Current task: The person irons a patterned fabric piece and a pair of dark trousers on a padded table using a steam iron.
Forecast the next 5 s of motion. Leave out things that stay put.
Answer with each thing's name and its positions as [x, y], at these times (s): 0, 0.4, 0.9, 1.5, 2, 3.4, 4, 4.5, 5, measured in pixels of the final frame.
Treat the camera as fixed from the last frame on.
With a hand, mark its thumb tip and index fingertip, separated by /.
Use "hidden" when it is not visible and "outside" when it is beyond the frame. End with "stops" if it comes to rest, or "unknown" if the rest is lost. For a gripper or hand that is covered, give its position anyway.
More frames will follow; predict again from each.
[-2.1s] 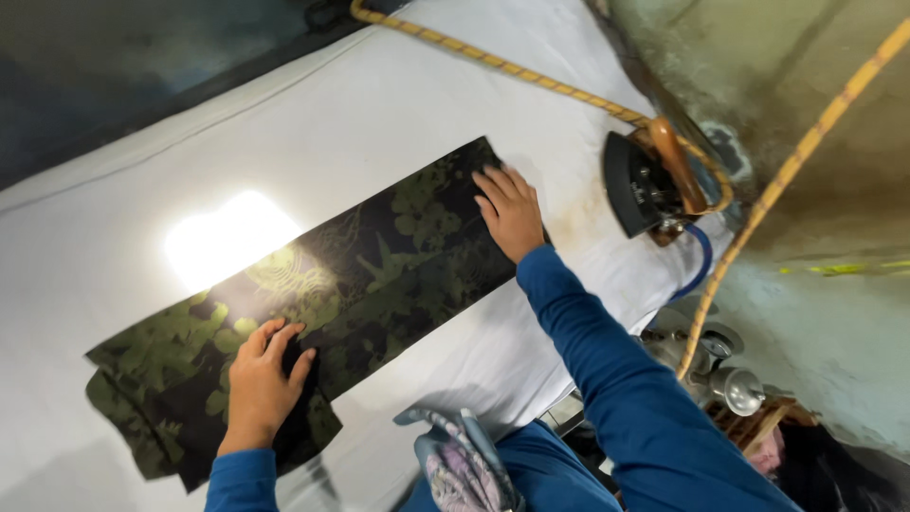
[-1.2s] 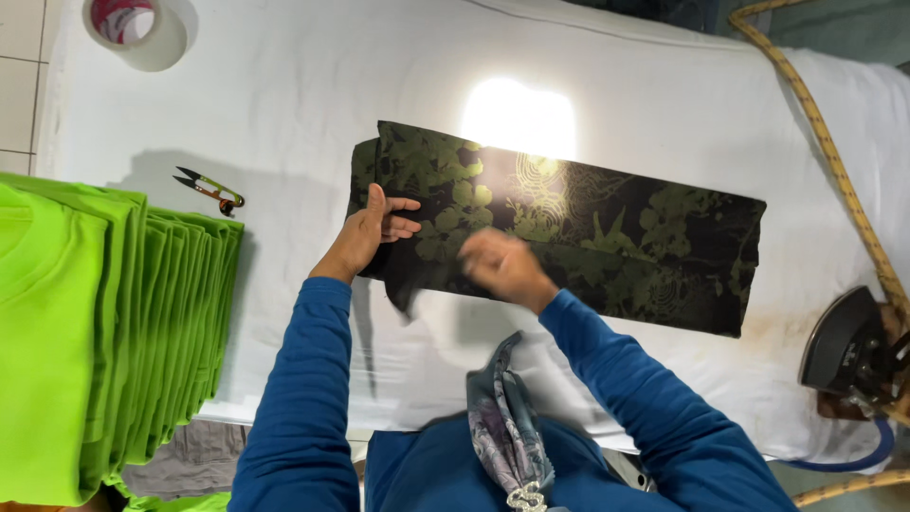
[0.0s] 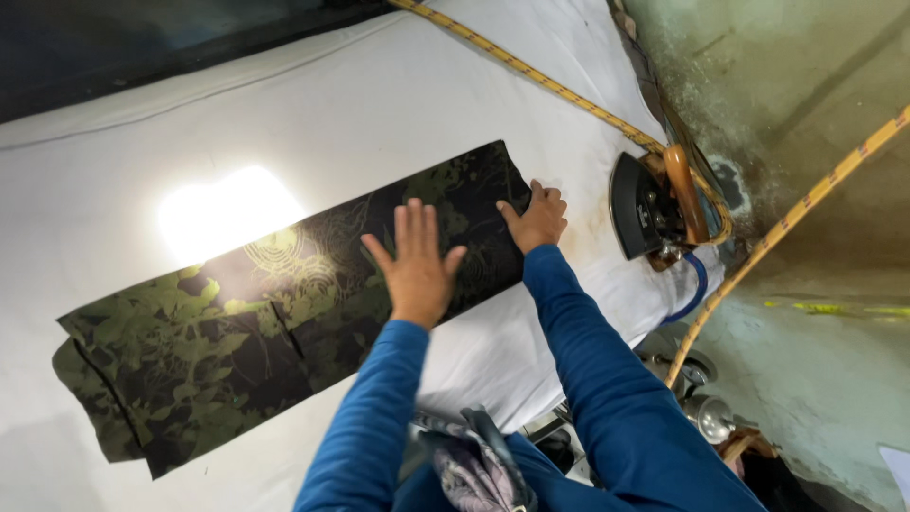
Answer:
dark green floral patterned garment: [306, 299] [315, 306] [277, 320] [276, 322] [267, 313] [269, 311] [280, 316] [274, 326] [188, 362]
left hand: [465, 256]/[433, 214] [493, 269]/[475, 218] [415, 238]/[412, 212] [383, 256]/[386, 248] [352, 259]/[316, 217] [408, 294]/[399, 262] [431, 309]/[391, 272] [449, 305]/[431, 269] [206, 388]/[223, 352]
right hand: [502, 212]/[534, 192] [508, 209]/[520, 211] [437, 250]/[436, 214] [417, 231]/[409, 199] [389, 228]/[387, 189] [421, 260]/[414, 240] [471, 305]/[481, 300] [470, 266]/[465, 246] [261, 222]/[246, 211]

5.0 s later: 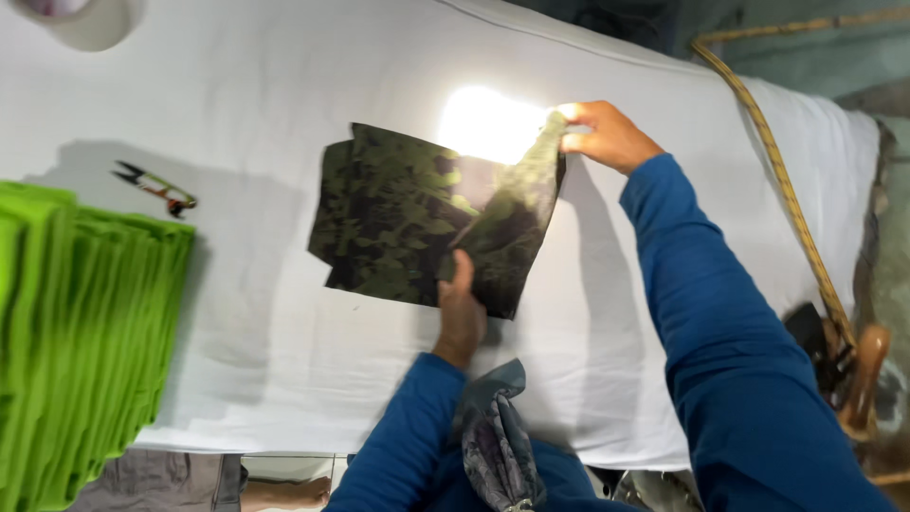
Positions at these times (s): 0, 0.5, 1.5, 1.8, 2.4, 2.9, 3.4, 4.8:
dark green floral patterned garment: [434, 220] [397, 217] [414, 218] [408, 224] [396, 225] [643, 250] [599, 277] [604, 280]
left hand: [470, 249]/[470, 231] [313, 259]/[331, 244] [330, 282]/[310, 260] [343, 279]/[319, 278] [340, 275]/[306, 243] [625, 184]/[661, 188] [586, 218]/[588, 208] [648, 379]/[659, 324]
right hand: [553, 156]/[547, 141] [361, 135]/[359, 119] [471, 204]/[504, 171] [380, 155]/[376, 115] [426, 163]/[424, 135] [696, 348]/[719, 338] [548, 336]/[550, 320] [851, 388]/[890, 380]

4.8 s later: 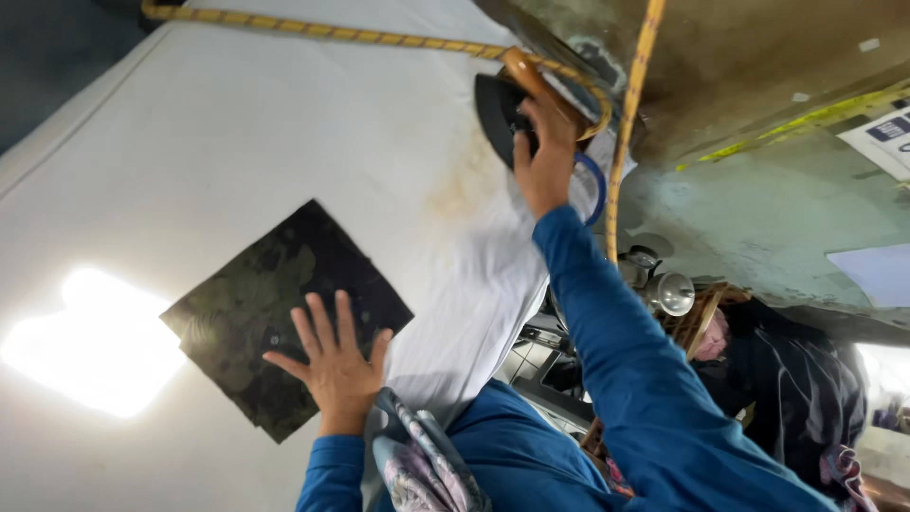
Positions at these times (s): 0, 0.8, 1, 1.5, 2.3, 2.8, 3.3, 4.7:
dark green floral patterned garment: [284, 316] [281, 332] [281, 332] [281, 332] [281, 332] [281, 332] [281, 332] outside
steam iron with wooden handle: [523, 114] [456, 173] [360, 266] [237, 300] [481, 193] [516, 135] [499, 161] [499, 161]
left hand: [392, 341]/[345, 301] [316, 395]/[310, 379] [285, 427]/[254, 432] [286, 426]/[250, 431] [276, 452]/[242, 447] [325, 399]/[285, 378] [410, 325]/[390, 282] outside
right hand: [522, 141]/[527, 109] [457, 195]/[449, 132] [364, 286]/[320, 233] [229, 310]/[223, 304] [500, 209]/[498, 178] [539, 88]/[530, 136] [559, 96]/[560, 100] [215, 465]/[178, 466]

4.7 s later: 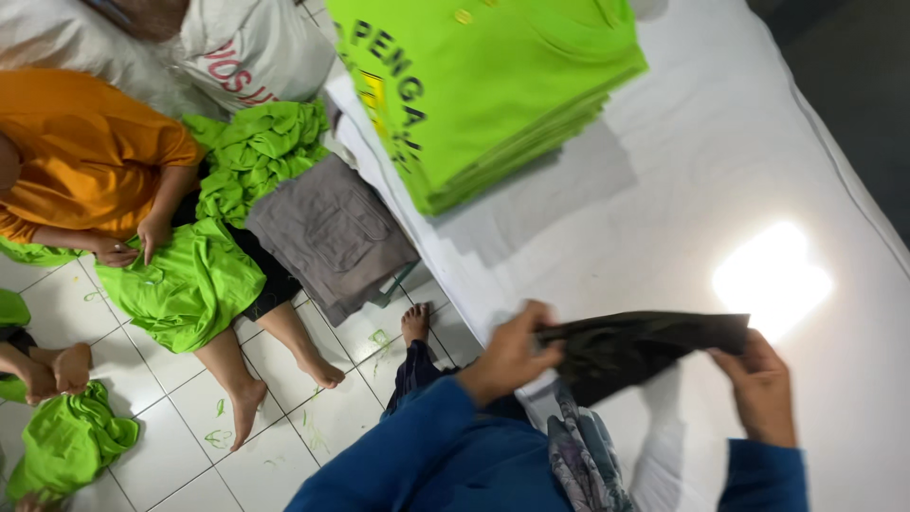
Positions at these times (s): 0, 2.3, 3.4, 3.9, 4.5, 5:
dark trousers: hidden outside outside outside [730, 372] [744, 388]
right hand: [711, 361]/[721, 336] outside outside outside outside [595, 464]/[607, 477]

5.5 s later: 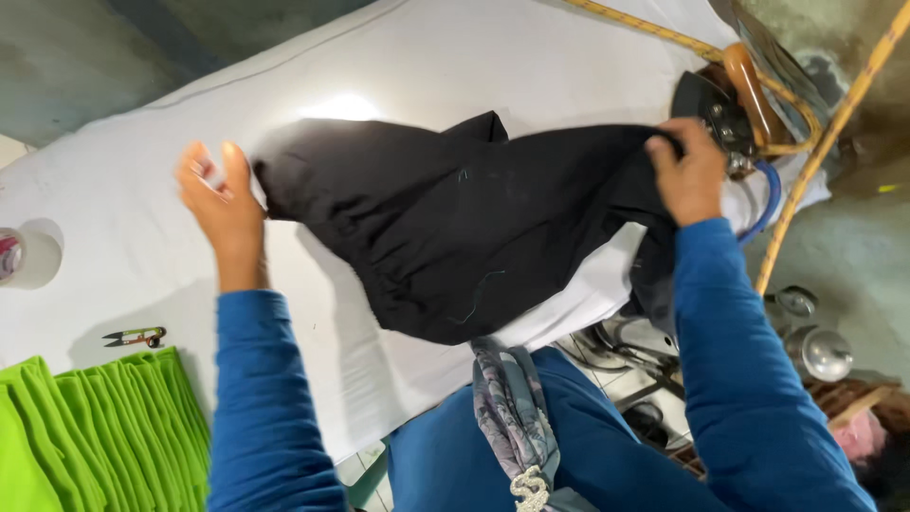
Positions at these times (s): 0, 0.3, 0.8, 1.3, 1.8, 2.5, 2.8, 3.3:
dark trousers: [462, 220] [480, 231] [465, 224] [463, 230] [477, 224] [420, 285] [360, 306] [393, 189]
left hand: [238, 161]/[211, 163] [393, 293]/[368, 288] [421, 304]/[392, 294] [417, 308]/[390, 296] [411, 298]/[395, 315] [246, 308]/[259, 277] [179, 386]/[119, 206] [128, 280]/[31, 139]
right hand: [654, 151]/[666, 138] [553, 237]/[552, 232] [485, 217]/[481, 211] [512, 214]/[509, 213] [652, 274]/[655, 271] [737, 285]/[731, 294] [597, 289]/[624, 222] [650, 44]/[646, 16]

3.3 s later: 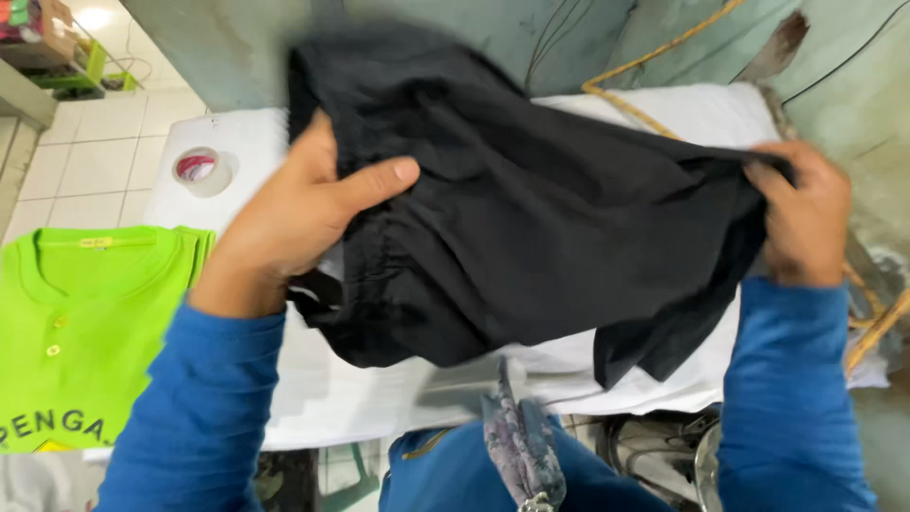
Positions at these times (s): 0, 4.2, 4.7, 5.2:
dark trousers: [526, 213] [463, 251] [490, 276] [497, 261]
left hand: [413, 174]/[398, 89] [291, 332]/[279, 348] [303, 331]/[293, 349] [445, 265]/[422, 252]
right hand: [754, 177]/[755, 158] [681, 239]/[692, 245] [711, 310]/[720, 310] [698, 311]/[705, 314]

